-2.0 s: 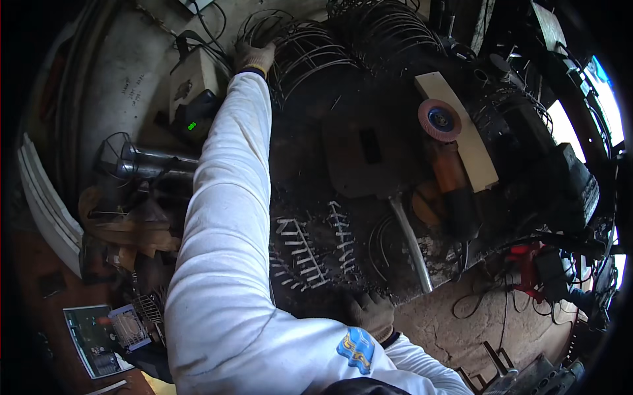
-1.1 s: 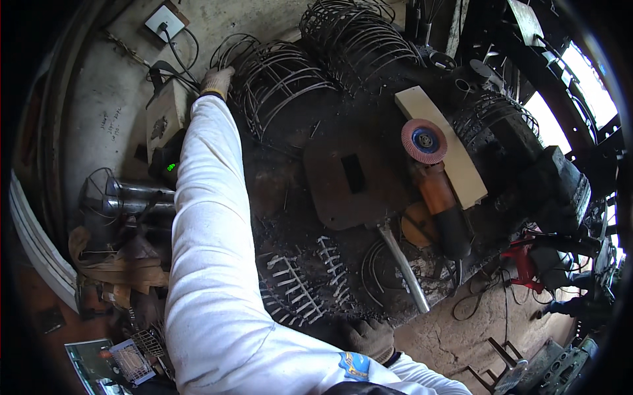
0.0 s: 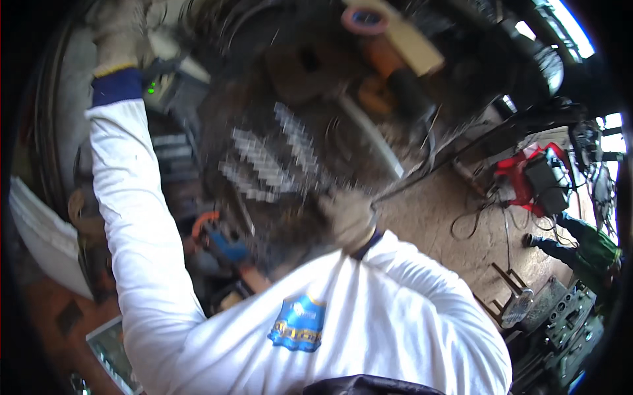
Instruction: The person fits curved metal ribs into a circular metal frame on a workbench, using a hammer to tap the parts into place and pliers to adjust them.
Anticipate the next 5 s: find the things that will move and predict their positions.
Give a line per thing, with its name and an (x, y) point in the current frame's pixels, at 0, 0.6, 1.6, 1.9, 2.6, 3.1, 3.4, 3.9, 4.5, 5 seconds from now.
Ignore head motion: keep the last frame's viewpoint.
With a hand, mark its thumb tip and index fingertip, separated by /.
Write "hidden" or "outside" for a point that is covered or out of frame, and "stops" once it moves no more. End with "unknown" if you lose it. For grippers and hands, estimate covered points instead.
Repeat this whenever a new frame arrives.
curved wire guard frame: (173, 15) (321, 234) (383, 132) (322, 161) (277, 167) (268, 159) (273, 151) (269, 155) (278, 146) (279, 146)
left hand: outside (206, 140)/(210, 134) (347, 190)/(343, 157) (308, 224)/(289, 203) (260, 224)/(254, 213) (268, 204)/(245, 186) (279, 209)/(262, 195) (245, 187)/(225, 177) (229, 141)/(225, 134) (231, 137)/(228, 128)
right hand: (315, 215)/(316, 194) (368, 240)/(358, 167) (397, 182)/(398, 149) (365, 198)/(368, 172) (316, 210)/(331, 184) (303, 203)/(313, 184) (305, 199)/(310, 182) (317, 182)/(331, 159) (324, 173)/(328, 168) (321, 174)/(325, 169)

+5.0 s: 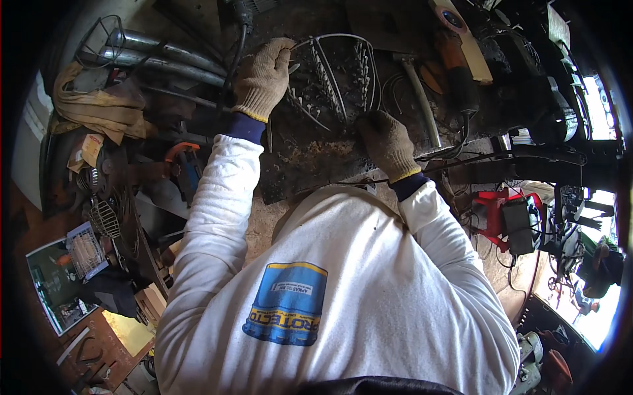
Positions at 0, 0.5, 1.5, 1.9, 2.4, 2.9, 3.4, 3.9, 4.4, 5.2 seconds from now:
left hand: (286, 50)/(284, 43) (286, 53)/(286, 47) (323, 150)/(319, 136) (319, 145)/(317, 134) (331, 137)/(318, 126) (328, 129)/(313, 122) (326, 128)/(312, 121) (322, 132)/(313, 123) (293, 140)/(289, 130) (278, 134)/(266, 122)
right hand: (362, 120)/(362, 120) (360, 121)/(361, 123) (357, 134)/(367, 132) (355, 131)/(366, 130) (355, 132)/(366, 132) (355, 130)/(363, 128) (353, 125)/(358, 128) (359, 130)/(364, 130) (364, 136)/(366, 129) (361, 135)/(364, 127)

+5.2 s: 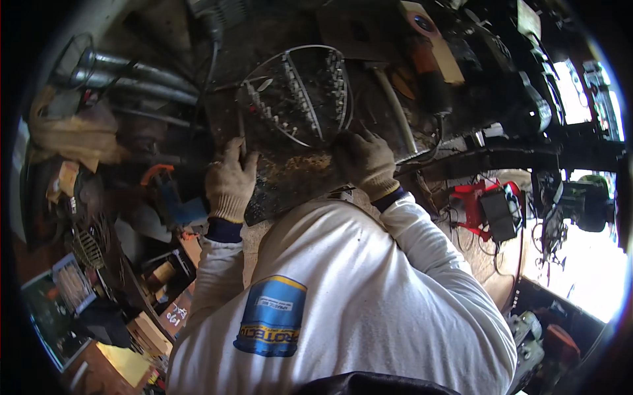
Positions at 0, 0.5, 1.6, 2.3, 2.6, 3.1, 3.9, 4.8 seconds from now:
curved metal rib: hidden hidden hidden (139, 260) (135, 272) (146, 239) (290, 45) (296, 50)
left hand: (255, 151)/(242, 140) (255, 159)/(243, 148) (130, 276)/(136, 278) (134, 274)/(133, 275) (133, 280)/(132, 282) (113, 292)/(113, 295) (245, 64)/(242, 53) (258, 70)/(253, 63)
right hand: (339, 147)/(341, 139) (359, 127)/(369, 107) (347, 150)/(354, 150) (361, 147)/(361, 143) (330, 155)/(340, 151) (315, 167)/(319, 157) (341, 58)/(337, 46) (344, 51)/(345, 49)

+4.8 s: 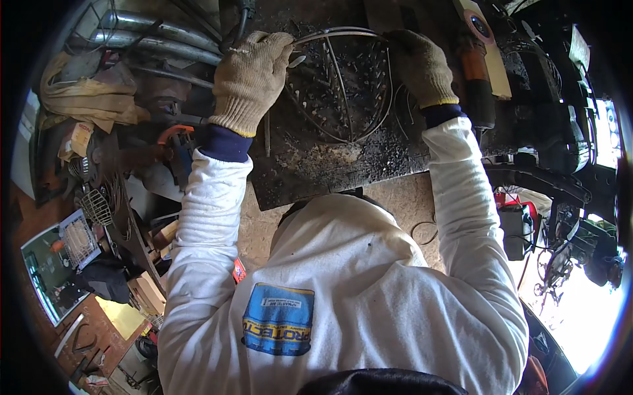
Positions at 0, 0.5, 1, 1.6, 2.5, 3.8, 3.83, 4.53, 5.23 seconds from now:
curved metal rib: (336, 30) (338, 26) (333, 25) (327, 28) (336, 25) (347, 27) (348, 26) (337, 26) (325, 7)
left hand: (289, 47)/(285, 38) (290, 48)/(287, 40) (237, 64)/(241, 51) (270, 73)/(267, 62) (328, 25)/(319, 28) (325, 36)/(322, 35) (323, 34)/(323, 35) (280, 40)/(281, 27) (260, 45)/(262, 41)
right hand: (390, 39)/(391, 36) (411, 44)/(411, 36) (403, 53)/(397, 44) (391, 45)/(386, 36) (386, 39)/(386, 31) (425, 79)/(427, 67) (424, 83)/(424, 71) (394, 53)/(395, 42) (395, 46)/(393, 37)

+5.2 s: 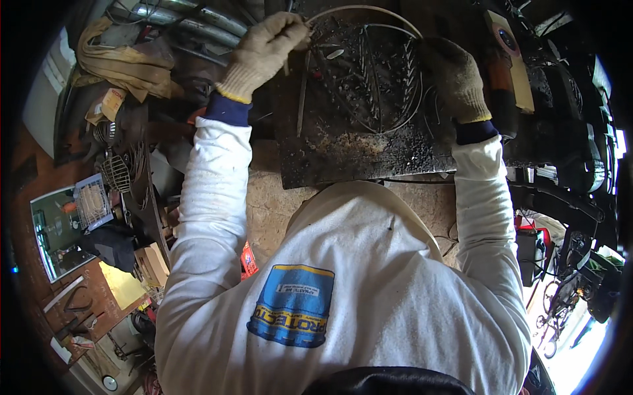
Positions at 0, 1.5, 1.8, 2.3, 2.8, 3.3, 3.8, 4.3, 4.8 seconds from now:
curved metal rib: (364, 7) (152, 192) (162, 185) hidden hidden hidden hidden hidden hidden
curved metal rib: hidden hidden hidden (146, 148) (120, 169) (313, 80) (359, 23) (361, 24) (368, 28)
left hand: (303, 33)/(304, 29) (148, 201)/(154, 207) (150, 195)/(154, 197) (143, 156)/(142, 155) (88, 178)/(91, 168) (214, 57)/(232, 40) (305, 55)/(297, 50) (306, 57)/(303, 45) (317, 55)/(314, 49)
right hand: (425, 47)/(425, 41) (258, 156)/(258, 144) (254, 158)/(254, 143) (248, 164)/(249, 149) (209, 177)/(208, 152) (376, 74)/(362, 67) (414, 32)/(412, 22) (423, 46)/(418, 35) (414, 37)/(415, 31)

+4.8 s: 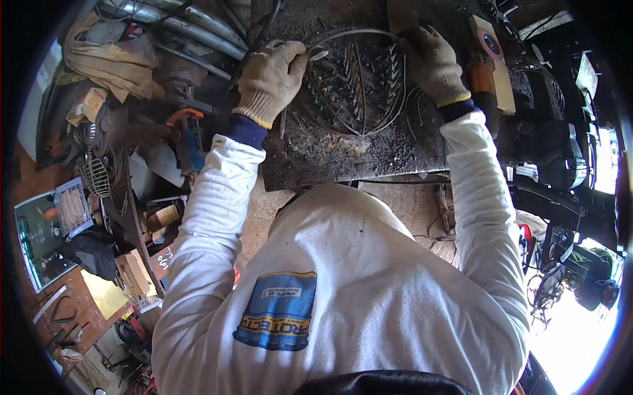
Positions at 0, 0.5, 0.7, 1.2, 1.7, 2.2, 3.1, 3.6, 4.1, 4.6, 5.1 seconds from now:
curved metal rib: (354, 31) (357, 50) (361, 131) (361, 206) (377, 63) (345, 31) hidden hidden hidden hidden hidden
left hand: (302, 56)/(299, 50) (289, 83)/(310, 88) (257, 167)/(280, 177) (237, 215)/(260, 226) (278, 91)/(291, 75) (293, 54)/(289, 45) (275, 37)/(281, 28) (255, 50)/(261, 42) (308, 35)/(310, 23) (337, 29)/(340, 20) (341, 34)/(342, 25)
right hand: (400, 40)/(401, 35) (421, 72)/(407, 82) (445, 152)/(414, 150) (469, 218)/(440, 231) (443, 102)/(438, 99) (403, 45)/(401, 36) (438, 60)/(432, 52) (449, 77)/(446, 62) (423, 122)/(427, 110) (380, 130)/(389, 117) (377, 129)/(391, 114)

